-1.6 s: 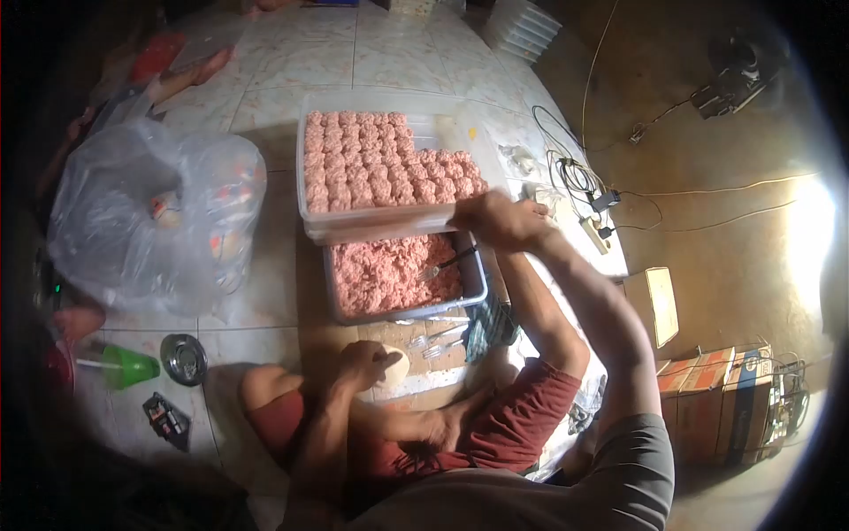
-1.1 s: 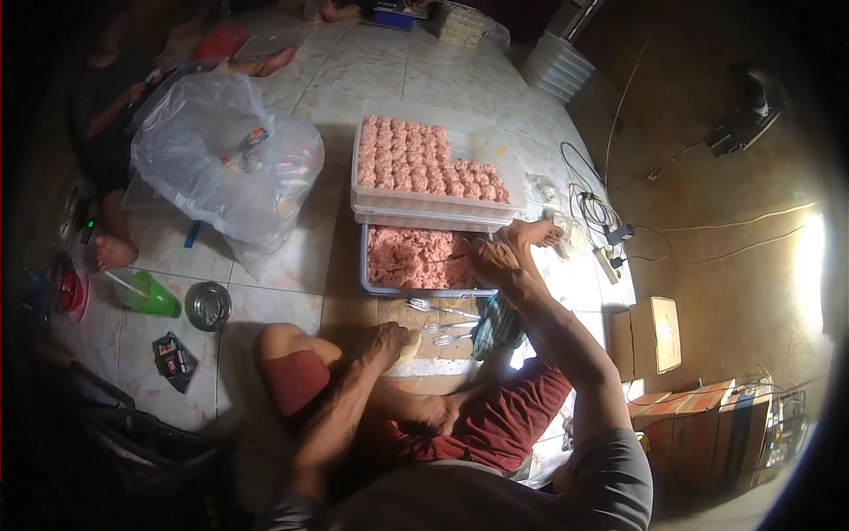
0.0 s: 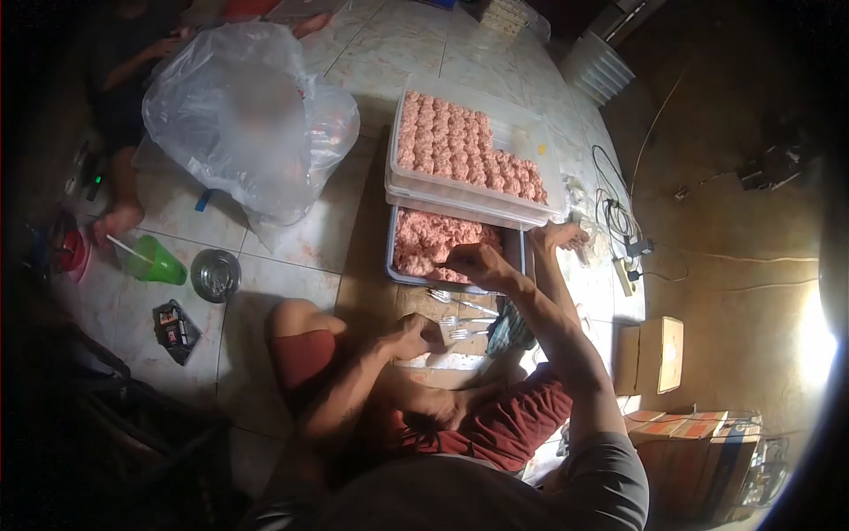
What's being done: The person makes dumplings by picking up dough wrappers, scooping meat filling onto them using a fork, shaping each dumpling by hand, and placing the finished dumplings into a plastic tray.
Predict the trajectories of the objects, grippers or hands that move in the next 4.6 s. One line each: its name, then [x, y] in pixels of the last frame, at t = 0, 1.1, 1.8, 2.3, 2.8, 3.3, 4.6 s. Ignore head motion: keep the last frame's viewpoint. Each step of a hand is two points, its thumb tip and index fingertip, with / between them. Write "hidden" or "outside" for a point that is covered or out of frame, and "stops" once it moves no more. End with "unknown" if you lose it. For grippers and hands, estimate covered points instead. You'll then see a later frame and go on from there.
metal fork: [444, 264] [486, 334] [500, 322] [464, 348] [479, 355] [465, 353] [502, 353]
dumpling wrapper with meat filling: [432, 339] [423, 316] [456, 352] [439, 319] [438, 325] [441, 337] [427, 334]
left hand: [446, 346]/[436, 344] [396, 278]/[433, 289] [452, 338]/[460, 318] [461, 328]/[458, 314] [464, 344]/[449, 321] [469, 355]/[453, 332] [460, 360]/[441, 330]
right hand: [449, 266]/[448, 263] [494, 344]/[484, 321] [477, 360]/[460, 338] [464, 352]/[454, 344] [472, 358]/[465, 351] [455, 363]/[451, 354] [506, 373]/[503, 363]

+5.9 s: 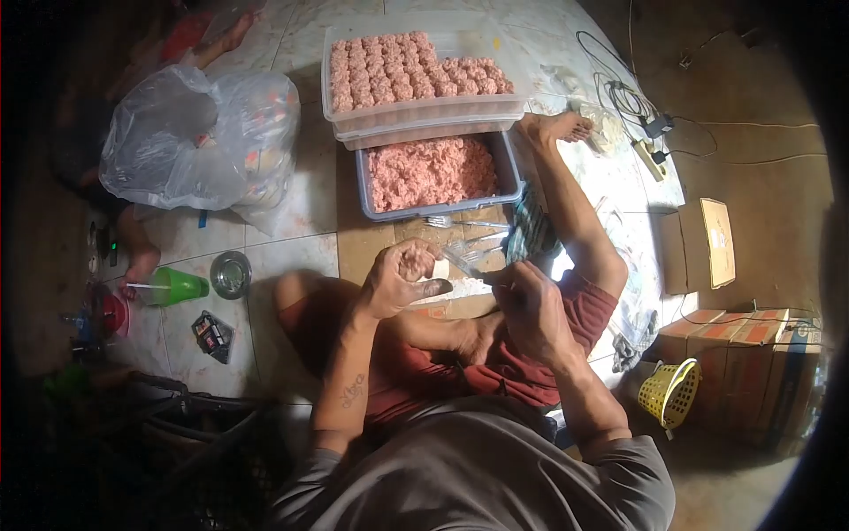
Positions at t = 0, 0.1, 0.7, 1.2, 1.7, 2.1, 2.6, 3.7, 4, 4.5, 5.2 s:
metal fork: [467, 269] [467, 268] [470, 200] [462, 255] [462, 255] [461, 254] [477, 244] [567, 186] [567, 191] [499, 176] [475, 166]
dumpling wrapper with meat filling: [415, 263] [416, 263] [413, 271] [430, 257] [428, 251] [432, 251] [409, 253] [451, 43] [453, 43] [444, 54] [444, 54]
left hand: [446, 289]/[439, 260] [447, 281]/[438, 254] [455, 290]/[440, 255] [461, 267]/[443, 250] [453, 256]/[441, 243] [453, 261]/[442, 248] [443, 259]/[426, 245] [467, 45]/[459, 42] [470, 44]/[454, 43] [448, 262]/[436, 247] [435, 265]/[428, 264]
right hand: [508, 288]/[500, 278] [506, 289]/[498, 280] [475, 225]/[475, 226] [502, 282]/[490, 266] [493, 275]/[480, 265] [498, 276]/[483, 264] [505, 267]/[497, 253] [581, 208]/[580, 202] [580, 210]/[578, 204] [529, 190]/[521, 180] [483, 170]/[482, 170]

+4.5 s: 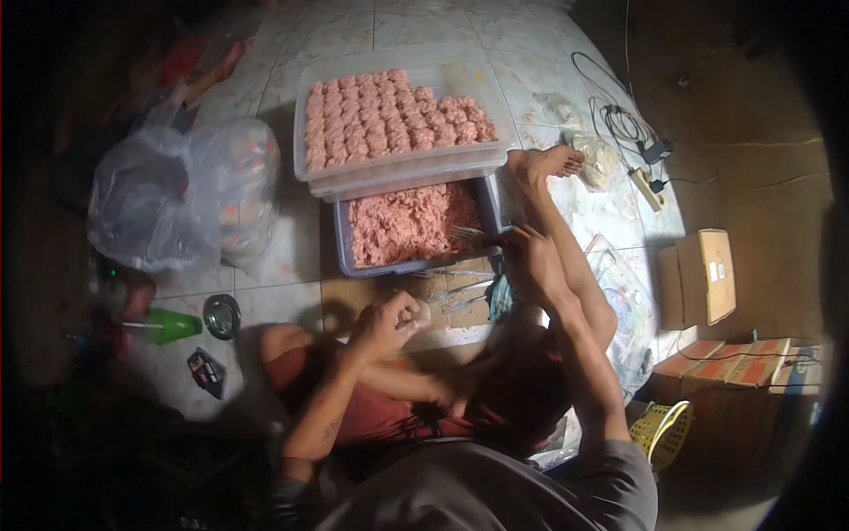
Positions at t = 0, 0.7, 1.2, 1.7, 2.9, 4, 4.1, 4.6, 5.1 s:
metal fork: [475, 235] [458, 213] [426, 234] [402, 319] hidden hidden hidden [461, 241] [471, 289]
dumpling wrapper with meat filling: [417, 315] [411, 314] [381, 280] [359, 308] [386, 329] stops
left hand: [423, 323]/[412, 307] [415, 319]/[409, 317] [360, 266]/[390, 259] [309, 286]/[363, 264] [358, 305]/[394, 304] [365, 310]/[391, 314] stops
right hand: [507, 249]/[499, 238] [466, 218]/[465, 217] [449, 253]/[447, 238] [444, 333]/[429, 321] [496, 302]/[495, 288] [511, 276]/[513, 258] [523, 265]/[528, 249] [498, 259]/[493, 251] [497, 281]/[499, 285]

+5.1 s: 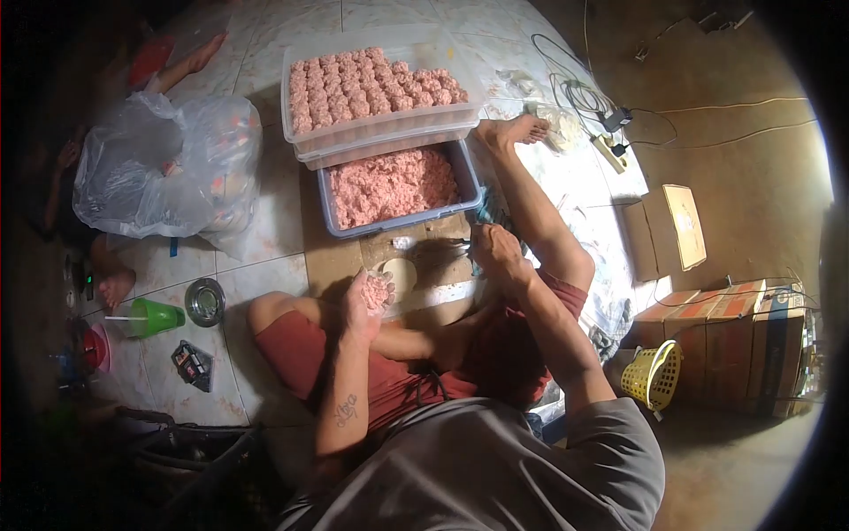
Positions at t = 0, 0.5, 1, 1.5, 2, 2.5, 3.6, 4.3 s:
metal fork: [454, 244] [446, 238] [409, 272] [437, 265] [413, 208] [419, 253] [424, 274] [414, 285]
dumpling wrapper with meat filling: [375, 291] [379, 287] [379, 279] [369, 282] [375, 274] [371, 260] [370, 266] [386, 274]
left hand: [358, 270]/[377, 273] [364, 267]/[382, 269] [341, 256]/[390, 250] [344, 263]/[372, 254] [398, 280]/[393, 259] [404, 269]/[385, 258] [397, 272]/[379, 252] [422, 281]/[395, 251]
right hand: [478, 234]/[480, 238] [465, 233]/[464, 228] [445, 281]/[429, 271] [431, 276]/[432, 264] [428, 230]/[418, 221] [448, 264]/[438, 254] [436, 300]/[426, 300] [420, 305]/[409, 299]

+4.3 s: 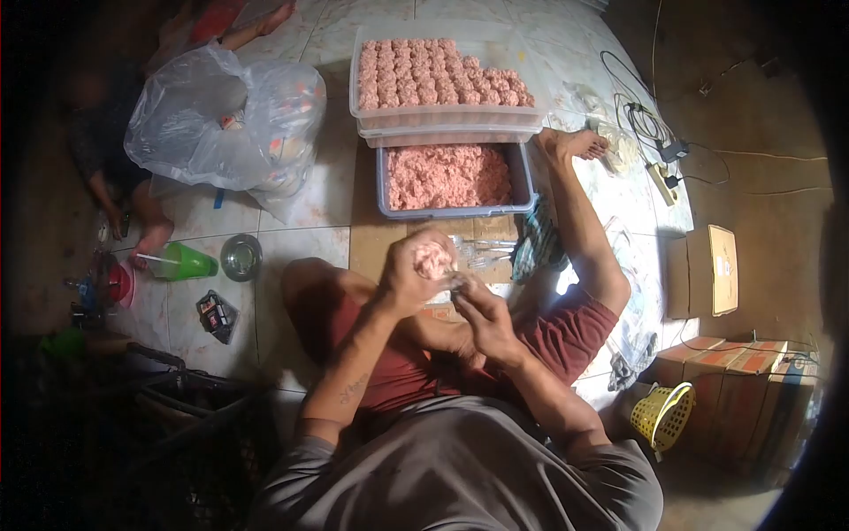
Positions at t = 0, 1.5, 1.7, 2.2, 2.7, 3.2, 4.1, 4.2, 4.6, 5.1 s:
metal fork: [455, 276] [486, 253] [480, 242] [451, 266] [457, 255] [454, 257] [482, 244] [444, 261] [572, 182] [577, 200]
dumpling wrapper with meat filling: [431, 260] [427, 265] [416, 267] [429, 264] [423, 263] [427, 263] [415, 256] [429, 253] [437, 149] [498, 51]
left hand: [465, 274]/[444, 240] [456, 282]/[440, 271] [457, 290]/[445, 271] [457, 267]/[442, 256] [449, 271]/[437, 258] [455, 269]/[441, 256] [444, 263]/[438, 248] [453, 263]/[439, 247] [464, 166]/[449, 146] [505, 56]/[504, 51]
right hand: [458, 297]/[448, 289] [510, 268]/[505, 259] [512, 272]/[509, 262] [491, 286]/[489, 283] [497, 280]/[494, 276] [484, 279]/[485, 277] [498, 266]/[499, 267] [475, 278]/[475, 275] [578, 209]/[575, 209] [588, 221]/[586, 220]

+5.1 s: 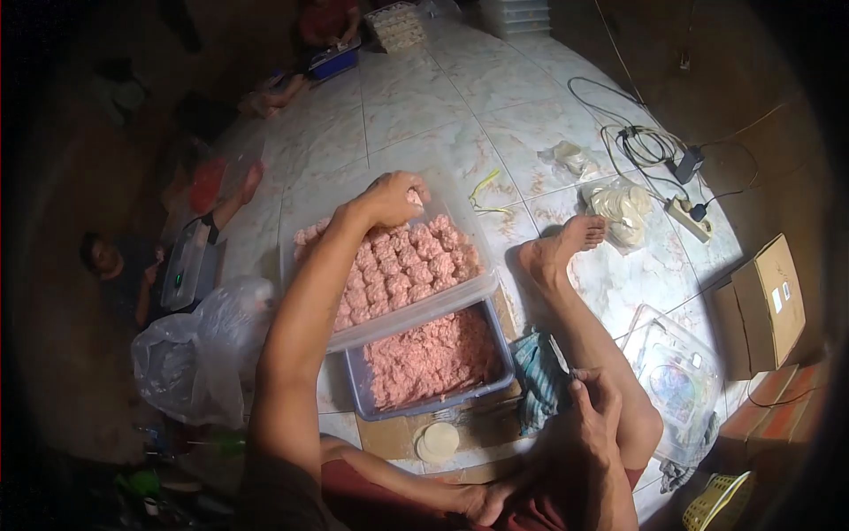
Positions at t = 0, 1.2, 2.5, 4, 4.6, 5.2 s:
metal fork: [560, 358] [439, 365] [446, 372] [413, 358] [388, 424] [384, 438]
dumpling wrapper with meat filling: [440, 439] [435, 442] [380, 470] [374, 468] [382, 428] [384, 445]
left hand: [423, 203]/[423, 192] [446, 441]/[435, 434] [366, 463]/[385, 451] [349, 450]/[369, 449] [331, 415]/[380, 400] [333, 418]/[385, 417]
right hand: [576, 383]/[576, 380] [446, 364]/[450, 349] [464, 371]/[470, 368] [420, 353]/[422, 347] [423, 454]/[408, 447] [422, 453]/[416, 444]

